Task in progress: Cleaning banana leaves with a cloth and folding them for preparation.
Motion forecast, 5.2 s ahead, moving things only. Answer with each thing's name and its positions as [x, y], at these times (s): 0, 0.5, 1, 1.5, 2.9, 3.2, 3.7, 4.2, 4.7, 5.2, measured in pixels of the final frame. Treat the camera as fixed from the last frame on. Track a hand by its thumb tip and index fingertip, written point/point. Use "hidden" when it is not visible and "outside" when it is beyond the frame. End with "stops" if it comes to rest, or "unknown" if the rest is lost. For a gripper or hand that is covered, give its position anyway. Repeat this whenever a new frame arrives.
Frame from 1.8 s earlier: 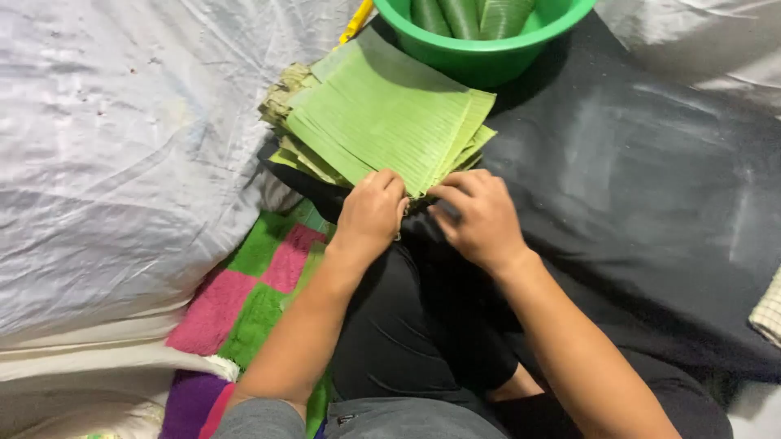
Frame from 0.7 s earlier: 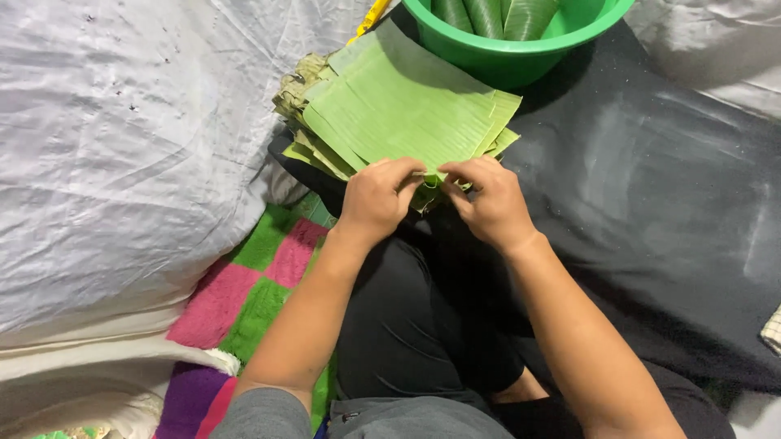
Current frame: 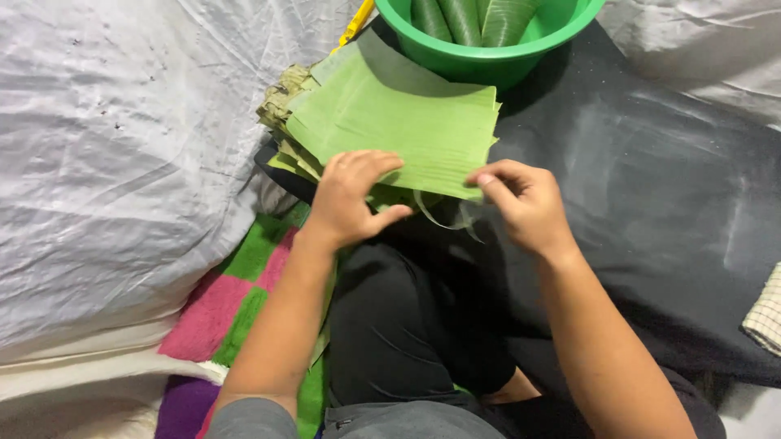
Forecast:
banana leaf piece with a loose fiber: [412, 132] [433, 154] [430, 165] [397, 161] [651, 222] [682, 245] [668, 234] stops
pale green banana leaf piece: hidden hidden hidden hidden [426, 193] [425, 190] [439, 213] [441, 220] [398, 124] [358, 141]
left hand: [415, 212]/[403, 162] [395, 166]/[357, 151] [367, 167]/[356, 165] [333, 137]/[324, 140] [556, 256]/[568, 191] [548, 242]/[555, 223] [451, 178]/[436, 139] [438, 175]/[427, 169] [407, 60]/[399, 62] [504, 163]/[505, 149]
right hand: [483, 181]/[471, 181] [503, 206]/[515, 168] [506, 187]/[509, 183] [479, 181]/[487, 189] [767, 265]/[771, 257] outside [599, 260]/[620, 237] [476, 208]/[514, 165] [460, 167]/[465, 168] [539, 221]/[542, 220]

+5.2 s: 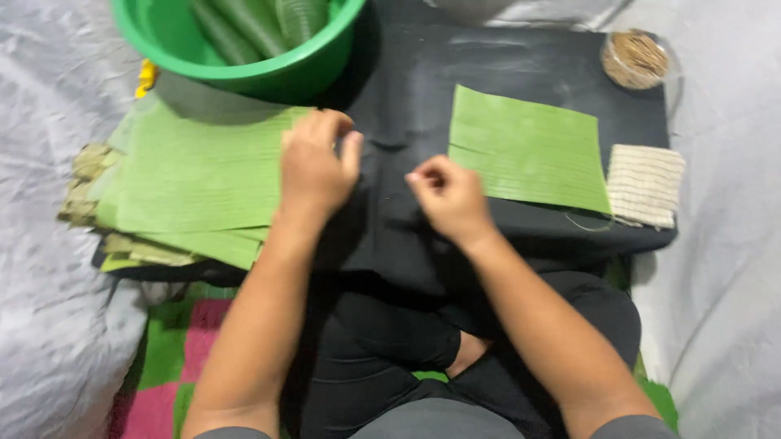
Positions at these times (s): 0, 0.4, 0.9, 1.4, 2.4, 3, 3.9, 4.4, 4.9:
banana leaf piece with a loose fiber: [526, 149] [529, 146] [514, 154] [509, 160] stops
white checkered cloth: [644, 185] [644, 185] [644, 185] [679, 159] [565, 165] [512, 147] [496, 140] [522, 99] [506, 118]
left hand: [356, 140]/[350, 126] [467, 142]/[443, 146] [449, 154]/[438, 157] [440, 161]/[435, 163] [444, 165]/[441, 154] [445, 170]/[445, 158] [442, 170]/[445, 155] stops
right hand: [415, 180]/[418, 178] [595, 179]/[619, 165] [595, 170]/[606, 156] [694, 158]/[702, 134] [566, 168]/[571, 148] [497, 163]/[500, 140] [483, 149]/[485, 131] [533, 115]/[523, 87] [498, 133]/[500, 113]

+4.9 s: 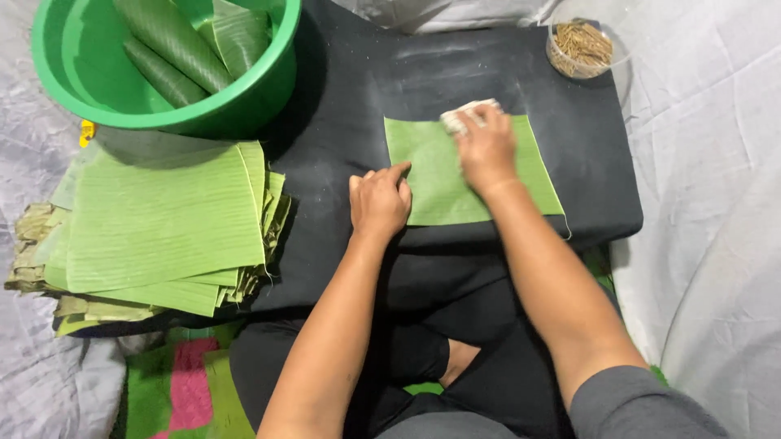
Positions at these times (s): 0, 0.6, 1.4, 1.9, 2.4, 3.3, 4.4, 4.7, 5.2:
white checkered cloth: [467, 119] [432, 171] [496, 176] [505, 171] [419, 188] [438, 172] [412, 161] [520, 169] [435, 141]
left hand: [402, 182]/[408, 168] [407, 184]/[407, 165] [410, 172]/[405, 150] [527, 189]/[504, 159] [425, 201]/[410, 173] [446, 177]/[432, 152] [409, 162]/[401, 144] [514, 171]/[516, 154] [430, 144]/[428, 126]
right hand: [458, 137]/[458, 118] [419, 192]/[415, 168] [478, 178]/[484, 164] [529, 172]/[526, 158] [529, 173]/[525, 155] [526, 175]/[530, 155] stops

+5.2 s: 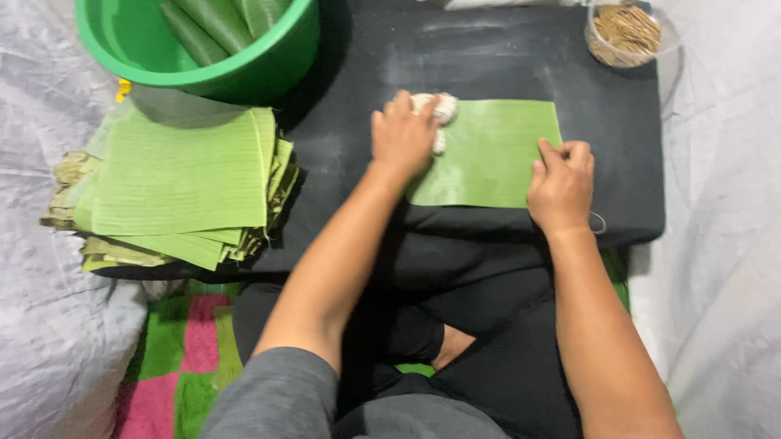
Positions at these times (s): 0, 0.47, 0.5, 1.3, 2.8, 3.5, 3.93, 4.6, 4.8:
banana leaf piece with a loose fiber: [484, 152] [484, 152] [484, 152] [484, 152] [482, 149] [489, 140] stops
white checkered cloth: [432, 116] [521, 139] [521, 141] [461, 118] [371, 160] [371, 160] [386, 150] [513, 137] [511, 145]
left hand: [435, 121]/[436, 103] [520, 152]/[524, 122] [528, 155]/[532, 128] [468, 125]/[476, 96] [429, 125]/[420, 99] [415, 181]/[416, 183] [401, 162]/[382, 130] [509, 148]/[526, 119] [532, 160]/[523, 138]
right hand: [534, 164]/[539, 145] [542, 164]/[542, 150] [543, 165]/[542, 154] [540, 157]/[543, 135] [515, 111]/[525, 108] [548, 190]/[544, 184] [541, 165]/[542, 159] [536, 147]/[534, 120] [535, 155]/[534, 117]

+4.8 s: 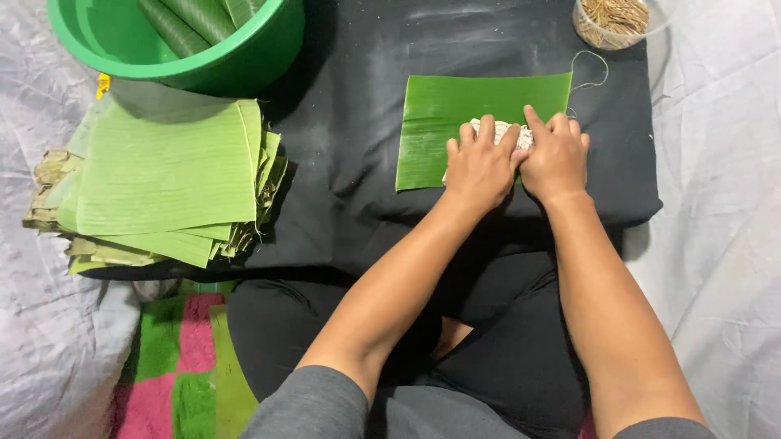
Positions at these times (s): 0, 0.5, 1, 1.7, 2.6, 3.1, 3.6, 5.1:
white checkered cloth: [503, 138] [395, 142] [505, 136] [452, 91] [420, 77] [452, 95] [431, 76] [406, 165]
left hand: [524, 153]/[515, 132] [398, 142]/[390, 125] [512, 138]/[513, 122] [449, 88]/[452, 74] [415, 78]/[416, 49] [451, 95]/[458, 81] [427, 83]/[434, 71] [407, 161]/[406, 157]
right hand: [527, 148]/[525, 110] [525, 133]/[525, 112] [528, 139]/[525, 113] [528, 137]/[526, 115] [525, 140]/[524, 115] [523, 138]/[521, 118] [524, 140]/[522, 118] [528, 147]/[528, 126]

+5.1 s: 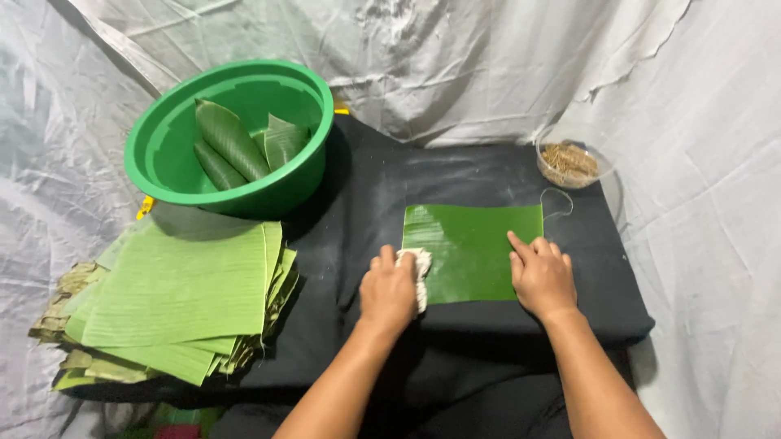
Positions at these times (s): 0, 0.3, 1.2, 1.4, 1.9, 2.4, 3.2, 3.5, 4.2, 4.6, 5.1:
white checkered cloth: [414, 272] [445, 265] [481, 267] [518, 264] [433, 254] [528, 244] [506, 226] [535, 208] [535, 209] [437, 206] [542, 203]
left hand: [411, 269]/[409, 266] [445, 261]/[439, 251] [410, 276]/[410, 252] [411, 274]/[406, 250] [413, 276]/[402, 250] [414, 273]/[405, 249] [410, 272]/[399, 239] stops
right hand: [513, 257]/[510, 240] [511, 253]/[504, 243] [470, 281]/[473, 258] [515, 280]/[516, 253] [420, 275]/[419, 251] [521, 252]/[521, 234] [498, 239]/[500, 220] [528, 220]/[530, 201] [532, 219]/[531, 204] [432, 223]/[428, 209] [538, 216]/[536, 200]

